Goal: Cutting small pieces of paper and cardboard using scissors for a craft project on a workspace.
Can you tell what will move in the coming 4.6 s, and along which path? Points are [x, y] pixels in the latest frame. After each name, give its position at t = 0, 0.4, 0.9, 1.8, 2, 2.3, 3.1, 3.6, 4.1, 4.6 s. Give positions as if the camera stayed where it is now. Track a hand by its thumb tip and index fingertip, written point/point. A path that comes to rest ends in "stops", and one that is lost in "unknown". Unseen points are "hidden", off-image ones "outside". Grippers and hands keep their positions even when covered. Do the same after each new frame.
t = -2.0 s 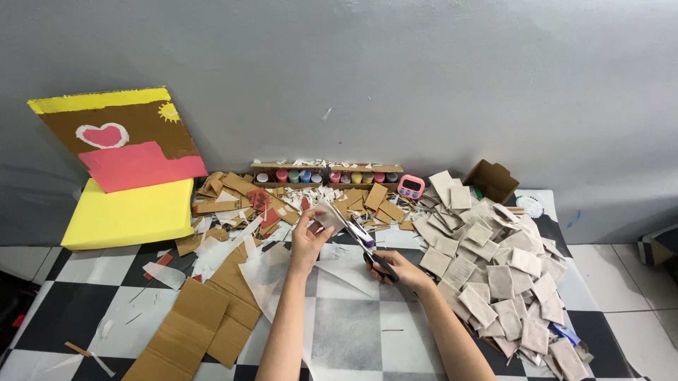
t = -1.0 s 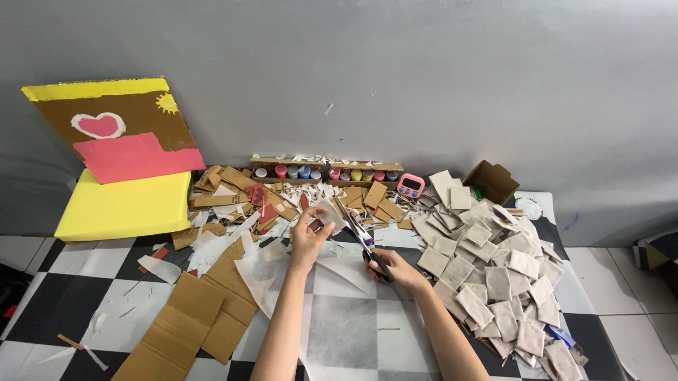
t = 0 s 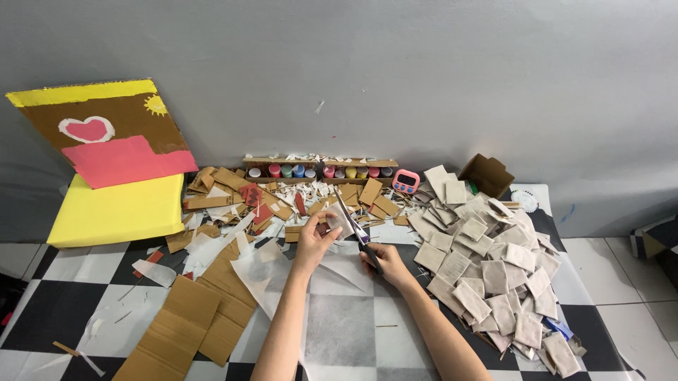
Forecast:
small paper-wrapped cardboard piece: [337, 221] [331, 219] [323, 224] [321, 228] [322, 228] [323, 220] [323, 205] [327, 206] stops
left hand: [341, 230]/[334, 218] [323, 217]/[309, 205] [321, 217]/[314, 202] [321, 222]/[313, 202] [321, 222]/[314, 201] [316, 219]/[311, 201] [317, 215]/[308, 210] [321, 216]/[311, 215] stops

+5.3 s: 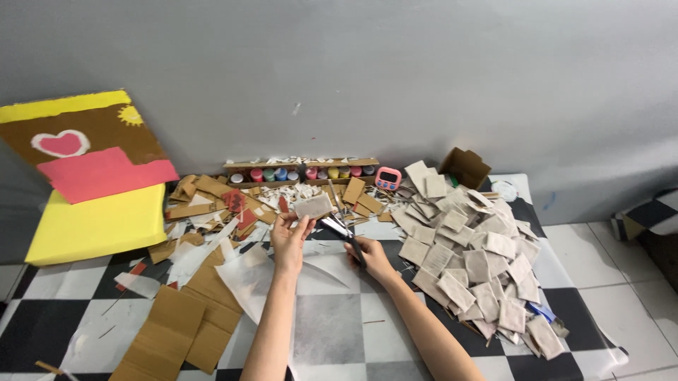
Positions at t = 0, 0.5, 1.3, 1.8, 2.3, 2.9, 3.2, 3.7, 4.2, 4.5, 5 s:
black-handled scissors: [351, 239] [337, 223] [364, 236] [399, 242] [390, 258] [379, 257] [370, 267] [391, 263] [398, 254] [395, 244] [377, 245]
small paper-wrapped cardboard piece: [312, 207] [401, 253] hidden hidden hidden hidden hidden hidden hidden hidden hidden
large translucent white sheet: [323, 309] [323, 309] [337, 326] [340, 329] [347, 329] [349, 331] [356, 323] [375, 321] stops
left hand: [307, 217]/[298, 216] [390, 243]/[388, 236] [318, 267]/[331, 251] [308, 254]/[304, 258] [296, 243]/[296, 238] [275, 293]/[277, 283] [296, 264]/[299, 251] [311, 266]/[312, 245] [315, 270]/[313, 240] stops
right hand: [342, 244]/[348, 257] [342, 247]/[346, 251] [357, 234]/[358, 243] [392, 237]/[389, 239] [381, 264]/[383, 262] [370, 270]/[373, 263] [380, 284]/[383, 271] [398, 280]/[403, 268] [416, 273]/[409, 254] [411, 266]/[404, 245] [392, 261]/[386, 244]

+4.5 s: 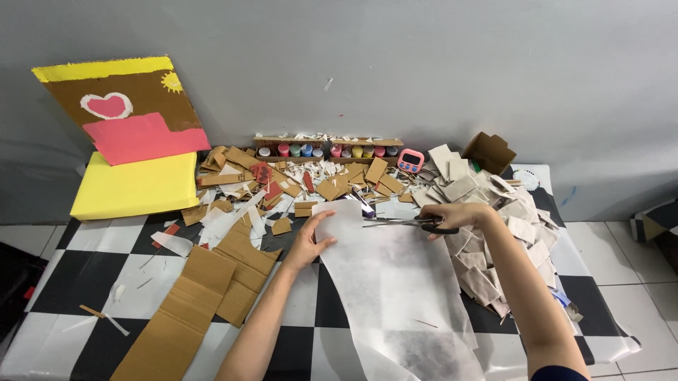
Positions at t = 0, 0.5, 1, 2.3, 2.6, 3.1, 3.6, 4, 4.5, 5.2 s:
black-handled scissors: [413, 222] [396, 222] [390, 222] [376, 223] [376, 224] [375, 224] [370, 225] [388, 213] [375, 210] [359, 220]
small white paper rectangle: hidden hidden hidden hidden hidden hidden [337, 214] [297, 187] [332, 171] [334, 181]
left hand: [336, 241]/[335, 213] [337, 242]/[335, 214] [336, 242]/[335, 214] [338, 246]/[335, 216] [337, 245]/[334, 213] [338, 246]/[334, 214] [338, 248]/[334, 213] [294, 206]/[291, 190] [328, 183]/[327, 173] [344, 198]/[333, 185]
right hand: [429, 243]/[422, 224] [410, 237]/[404, 222] [404, 234]/[399, 221] [390, 235]/[395, 224] [390, 236]/[395, 225] [386, 236]/[392, 224] [382, 236]/[386, 225] [385, 224]/[388, 217] [358, 225]/[360, 217] [348, 241]/[347, 221]

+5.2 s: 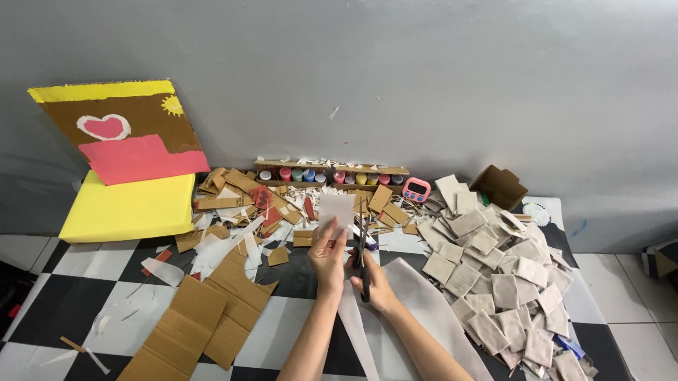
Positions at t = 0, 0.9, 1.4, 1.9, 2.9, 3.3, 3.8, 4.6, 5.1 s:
black-handled scissors: [361, 254] [354, 258] [356, 258] [355, 259] [357, 257] [379, 246] [407, 241] [368, 255] [358, 263]
small white paper rectangle: [337, 213] [333, 209] [333, 209] [331, 208] [335, 210] [343, 217] [360, 241] [325, 224] [330, 224]
left hand: [347, 231]/[336, 217] [347, 234]/[335, 219] [346, 234]/[335, 218] [344, 233]/[332, 218] [347, 234]/[336, 219] [339, 232]/[337, 224] [350, 247]/[357, 246] [344, 234]/[335, 217] [348, 236]/[338, 219]
right hand: [349, 277]/[348, 253] [349, 276]/[357, 279] [351, 274]/[356, 278] [347, 273]/[360, 281] [350, 271]/[360, 278] [353, 264]/[358, 256] [370, 250]/[383, 245] [349, 280]/[354, 254] [345, 287]/[351, 275]

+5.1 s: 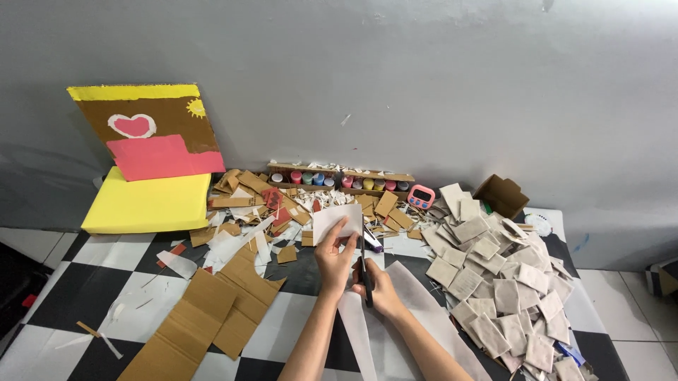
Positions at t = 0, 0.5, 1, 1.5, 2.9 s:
small white paper rectangle: [338, 223] [340, 224] [341, 224] [339, 223] [313, 226]
left hand: [355, 235]/[346, 219] [357, 237]/[349, 221] [359, 237]/[350, 221] [358, 236]/[347, 220] [322, 229]/[320, 220]
right hand: [350, 285]/[356, 274] [359, 278]/[357, 278] [359, 277]/[358, 281] [358, 272]/[365, 285] [363, 265]/[363, 262]

